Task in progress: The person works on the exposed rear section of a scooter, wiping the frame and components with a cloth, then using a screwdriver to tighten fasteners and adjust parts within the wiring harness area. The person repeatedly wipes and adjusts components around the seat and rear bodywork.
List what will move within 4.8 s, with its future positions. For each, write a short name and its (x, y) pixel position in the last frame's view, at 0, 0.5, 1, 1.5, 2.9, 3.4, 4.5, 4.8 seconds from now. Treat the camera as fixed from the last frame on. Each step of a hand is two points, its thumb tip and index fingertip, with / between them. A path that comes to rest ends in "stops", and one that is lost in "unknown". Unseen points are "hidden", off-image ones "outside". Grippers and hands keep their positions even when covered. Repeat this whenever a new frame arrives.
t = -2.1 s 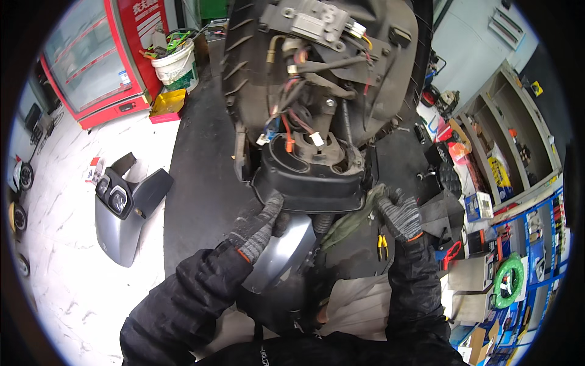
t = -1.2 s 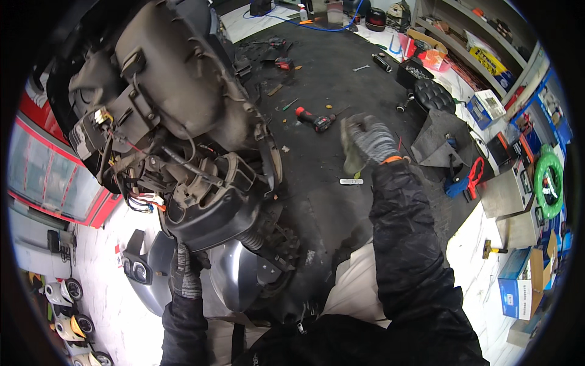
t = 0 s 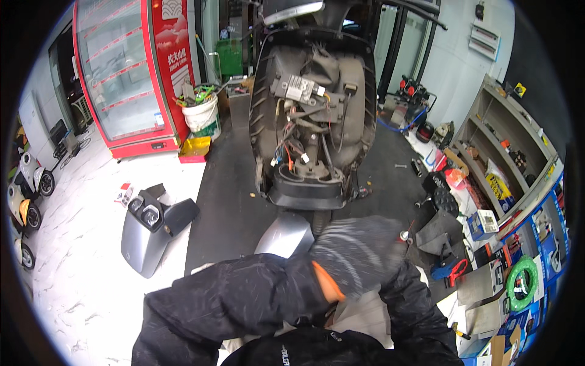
olive green cloth: (340, 248) (323, 269) (356, 225) (363, 183) (344, 209) (340, 212) (358, 179) (373, 195)
left hand: (393, 263)/(388, 234) (335, 241)/(332, 238) (348, 221)/(344, 211) (349, 174)/(341, 171) (326, 203)/(318, 192) (323, 206)/(315, 197) (354, 193)/(351, 176) (373, 218)/(378, 202)
right hand: (342, 253)/(340, 243) (338, 218)/(336, 212) (367, 168)/(365, 174) (343, 217)/(343, 217) (329, 188)/(328, 182) (331, 186)/(328, 181) (360, 185)/(360, 185) (377, 195)/(375, 199)

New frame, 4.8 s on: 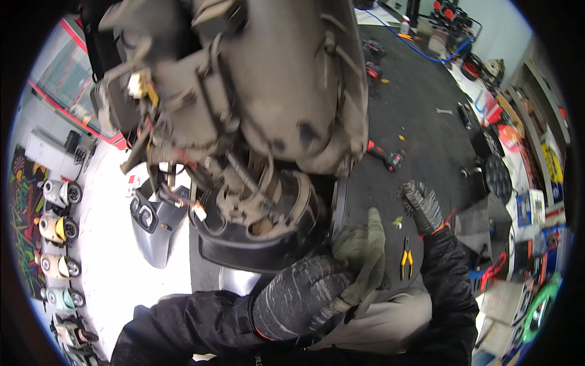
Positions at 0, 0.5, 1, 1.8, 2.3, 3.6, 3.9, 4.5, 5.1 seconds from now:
olive green cloth: (361, 254) (277, 326) (261, 321) (309, 279) (355, 263) (356, 212) (356, 210) (356, 203) (361, 222)
green-handled screwdriver: hidden outside hidden (421, 269) (413, 262) (426, 218) (385, 261) (356, 261) (392, 231)
left hand: (343, 306)/(362, 279) (276, 312)/(285, 302) (251, 290)/(261, 275) (282, 269)/(279, 261) (344, 277)/(346, 240) (363, 251)/(353, 215) (362, 251)/(350, 212) (369, 255)/(359, 212) (355, 243)/(350, 211)
right hand: (401, 189)/(398, 191) (298, 315)/(307, 287) (273, 297)/(274, 259) (322, 214)/(327, 205) (362, 202)/(351, 187) (412, 185)/(409, 190) (393, 222)/(387, 212) (374, 210)/(373, 194) (404, 199)/(402, 194)

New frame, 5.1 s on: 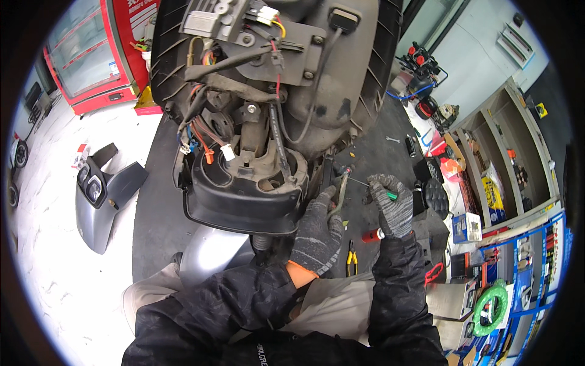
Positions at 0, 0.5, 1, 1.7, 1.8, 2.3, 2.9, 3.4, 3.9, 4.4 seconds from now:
olive green cloth: (339, 199) (330, 248) (326, 197) (345, 191) (344, 190) (342, 214) (337, 216) (358, 201) (358, 191) (349, 190)
green-handled screwdriver: (381, 190) (359, 212) (360, 203) hidden hidden hidden (375, 224) (380, 206) (384, 187) (365, 179)
left hand: (333, 217)/(331, 189) (331, 207)/(327, 182) (338, 231)/(334, 219) (351, 227)/(345, 223) (349, 222)/(345, 218) (352, 224)/(351, 224) (335, 226)/(338, 214) (343, 226)/(354, 209) (360, 220)/(337, 181) (362, 220)/(354, 203)
right hand: (373, 185)/(370, 182) (348, 212)/(342, 202) (346, 196)/(348, 186) (364, 157)/(361, 145) (365, 155)/(362, 149) (371, 152)/(369, 148) (382, 210)/(377, 214) (368, 213)/(357, 207) (392, 192)/(382, 178) (376, 180)/(369, 174)

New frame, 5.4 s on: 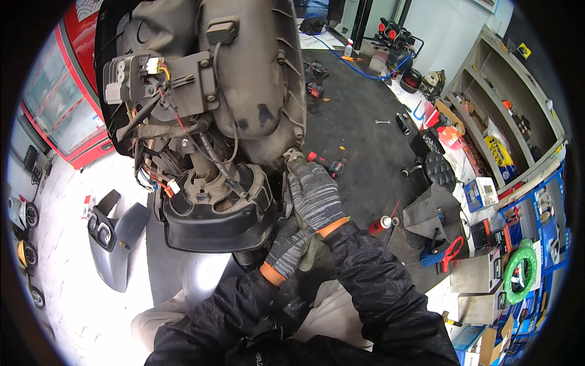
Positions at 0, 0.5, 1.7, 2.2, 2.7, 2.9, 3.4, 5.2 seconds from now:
olive green cloth: (311, 247) (311, 257) (315, 254) (313, 255) (302, 264) (306, 263) (315, 261) (287, 263)
left hand: (308, 231)/(310, 220) (305, 234)/(305, 218) (309, 230)/(310, 218) (306, 235)/(306, 223) (299, 236)/(295, 222) (303, 242)/(299, 224) (309, 238)/(310, 225) (289, 268)/(293, 231)
right hand: (292, 180)/(294, 168) (286, 185)/(287, 172) (286, 184)/(285, 172) (283, 186)/(283, 176) (274, 189)/(278, 185) (277, 190)/(279, 185) (287, 188)/(288, 181) (348, 202)/(335, 188)

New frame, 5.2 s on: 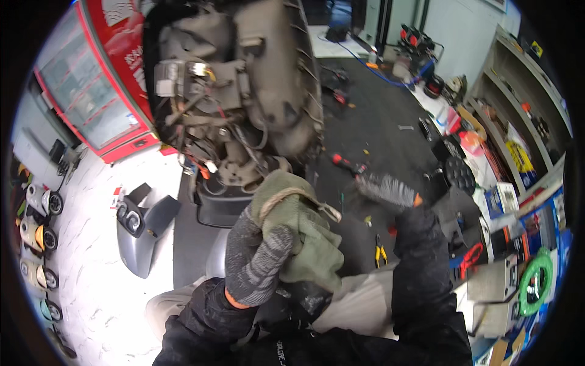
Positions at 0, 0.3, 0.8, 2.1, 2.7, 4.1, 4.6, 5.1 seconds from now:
olive green cloth: (300, 229) (298, 214) outside (321, 83) (307, 63) (299, 87) (291, 114) (289, 122)
black cable with red wire end: (257, 146) (257, 146) (257, 146) (257, 146) (257, 146) (220, 121) (200, 118) (200, 130)
left hand: (301, 230)/(308, 204) (312, 220)/(304, 187) (238, 250)/(243, 231) (206, 365)/(219, 355) outside/(256, 360) (194, 115)/(212, 101) (150, 111)/(160, 93) (151, 110)/(165, 97)
right hand: (362, 192)/(352, 182) (318, 207)/(283, 203) (267, 12)/outside (304, 105)/(314, 90) (295, 90)/(292, 75) (283, 99)/(288, 79) (277, 115)/(282, 103) (275, 130)/(279, 104)

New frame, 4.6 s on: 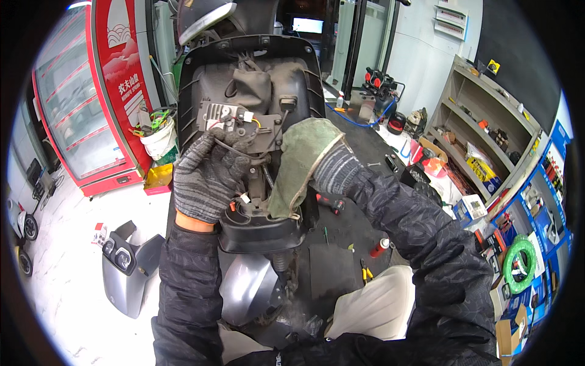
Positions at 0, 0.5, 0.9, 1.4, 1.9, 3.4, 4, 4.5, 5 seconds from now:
olive green cloth: (302, 157) (300, 164) (299, 166) (299, 165) (251, 178) (253, 183) stops
black cable with red wire end: (254, 156) (255, 165) (254, 163) (252, 163) (241, 159) stops
left hand: (203, 143)/(216, 129) (205, 142)/(222, 133) (206, 139)/(222, 131) (208, 138)/(224, 130) (193, 129)/(210, 124) stops
right hand: (291, 158)/(293, 149) (290, 170)/(291, 150) (287, 180)/(281, 166) (288, 176)/(285, 159) (243, 207)/(236, 177) (238, 197)/(238, 177) (243, 205)/(244, 178) (247, 201)/(248, 170) (253, 195)/(246, 170)

